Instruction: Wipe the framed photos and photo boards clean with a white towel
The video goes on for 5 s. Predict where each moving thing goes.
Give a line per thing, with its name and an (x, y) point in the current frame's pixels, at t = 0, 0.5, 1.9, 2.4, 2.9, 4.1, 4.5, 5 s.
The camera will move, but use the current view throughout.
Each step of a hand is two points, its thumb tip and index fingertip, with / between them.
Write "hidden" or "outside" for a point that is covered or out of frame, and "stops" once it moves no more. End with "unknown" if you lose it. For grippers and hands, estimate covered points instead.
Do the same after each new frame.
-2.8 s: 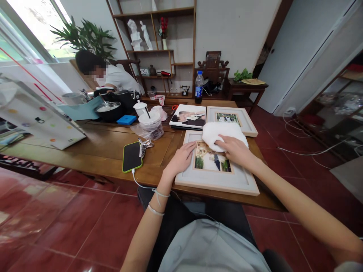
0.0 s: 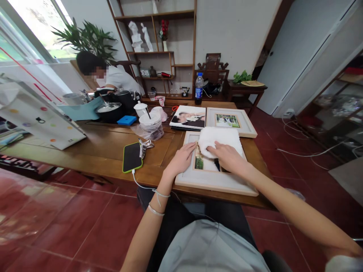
white towel: (220, 141) (223, 177) (215, 175) (224, 146) (221, 167) (240, 135) (237, 163) (232, 181)
right hand: (222, 155)/(208, 150) (227, 199)/(210, 193) (211, 194)/(202, 193) (220, 157)/(210, 154) (229, 184)/(212, 185) (243, 144)/(231, 143) (234, 177)/(222, 174) (233, 199)/(220, 197)

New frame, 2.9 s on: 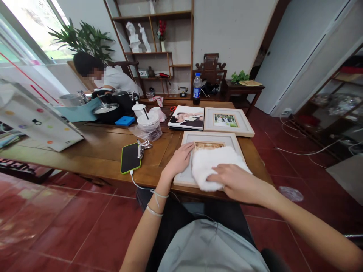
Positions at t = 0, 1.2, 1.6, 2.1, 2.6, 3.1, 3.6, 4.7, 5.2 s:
white towel: (218, 166) (238, 134) (234, 162) (229, 180) (226, 136) (224, 158) (218, 154) (214, 163) (218, 134)
right hand: (227, 183)/(210, 184) (241, 143)/(229, 142) (232, 175)/(220, 173) (230, 197)/(217, 196) (229, 148)/(216, 143) (230, 174)/(215, 172) (228, 170)/(208, 166) (227, 178)/(209, 175) (223, 146)/(209, 139)

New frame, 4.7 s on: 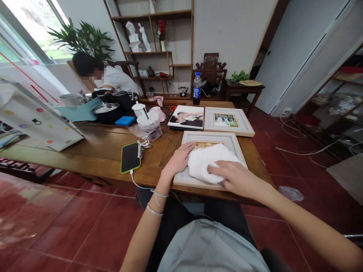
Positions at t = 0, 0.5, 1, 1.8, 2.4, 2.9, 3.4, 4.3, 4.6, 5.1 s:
white towel: (214, 162) (218, 134) (217, 179) (216, 156) (232, 164) (218, 127) (232, 136) (246, 155) (248, 161) (254, 189)
framed wedding photo with golden backdrop: (210, 157) (210, 157) (210, 157) (210, 157) (210, 157) (210, 157) (210, 157) (212, 158) (200, 159) (233, 135)
left hand: (191, 153)/(198, 145) (190, 152)/(197, 144) (190, 152)/(197, 145) (191, 153)/(198, 145) (190, 152)/(197, 145) (190, 153)/(197, 145) (190, 153)/(197, 145) (193, 160)/(190, 156) (176, 163)/(174, 159) unknown
right hand: (227, 178)/(209, 175) (223, 146)/(209, 139) (236, 197)/(213, 195) (211, 171)/(201, 164) (235, 179)/(221, 177) (218, 140)/(206, 131) (237, 149)/(221, 146) (250, 171)/(240, 170) (263, 180)/(251, 180) (274, 169)/(258, 156)

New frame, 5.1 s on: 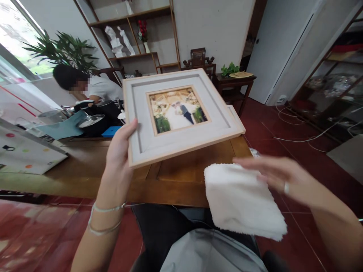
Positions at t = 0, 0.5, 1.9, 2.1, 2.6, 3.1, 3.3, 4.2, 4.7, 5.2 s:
white towel: (241, 198) (241, 198) (241, 198) (241, 198) (241, 198) (241, 198) (241, 198) (243, 195) (290, 175) (230, 162)
framed wedding photo with golden backdrop: (218, 138) (244, 113) (292, 89) (249, 108) (220, 118) (214, 118) stops
framed wedding photo with green garden: (237, 121) (237, 121) (198, 139) (184, 152) (177, 160) (179, 160) (178, 160) (179, 164) (189, 164) (197, 163)
right hand: (258, 177)/(241, 162) (279, 132)/(278, 124) (342, 115)/(340, 109) (283, 118)/(283, 114) (241, 122)/(241, 121) (234, 126)/(234, 123) (235, 125)/(237, 121) (234, 219)/(222, 219) (319, 189)/(299, 175) (235, 181)/(217, 175)

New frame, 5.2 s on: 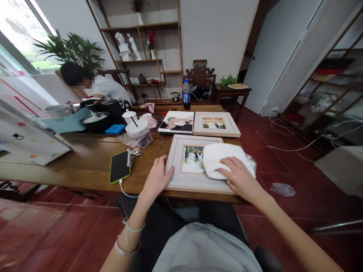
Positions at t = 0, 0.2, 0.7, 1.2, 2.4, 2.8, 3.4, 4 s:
white towel: (227, 160) (227, 160) (226, 159) (226, 159) (224, 141) (220, 138) (223, 173) (215, 136)
left hand: (173, 166)/(169, 157) (174, 161)/(182, 149) (176, 157)/(182, 149) (176, 157)/(183, 149) (180, 154)/(182, 147) stops
right hand: (231, 176)/(215, 170) (233, 178)/(216, 171) (232, 177)/(215, 170) (231, 177)/(215, 170) (224, 152)/(212, 146) (219, 147)/(208, 141) (228, 193)/(207, 185) (219, 145)/(203, 140)

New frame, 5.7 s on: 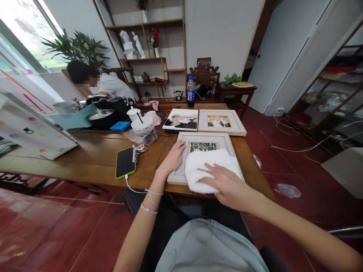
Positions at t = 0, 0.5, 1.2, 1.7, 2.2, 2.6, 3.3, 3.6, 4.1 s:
white towel: (213, 169) (214, 134) (210, 153) (209, 140) (206, 163) (210, 133) (201, 168) (200, 164) (237, 166)
right hand: (222, 188)/(199, 181) (215, 147)/(200, 141) (219, 168)/(198, 165) (209, 152)/(195, 150) (214, 177)/(195, 176) (210, 145)/(196, 139) (204, 182)/(185, 181) (199, 180)/(182, 173) (237, 180)/(222, 182)

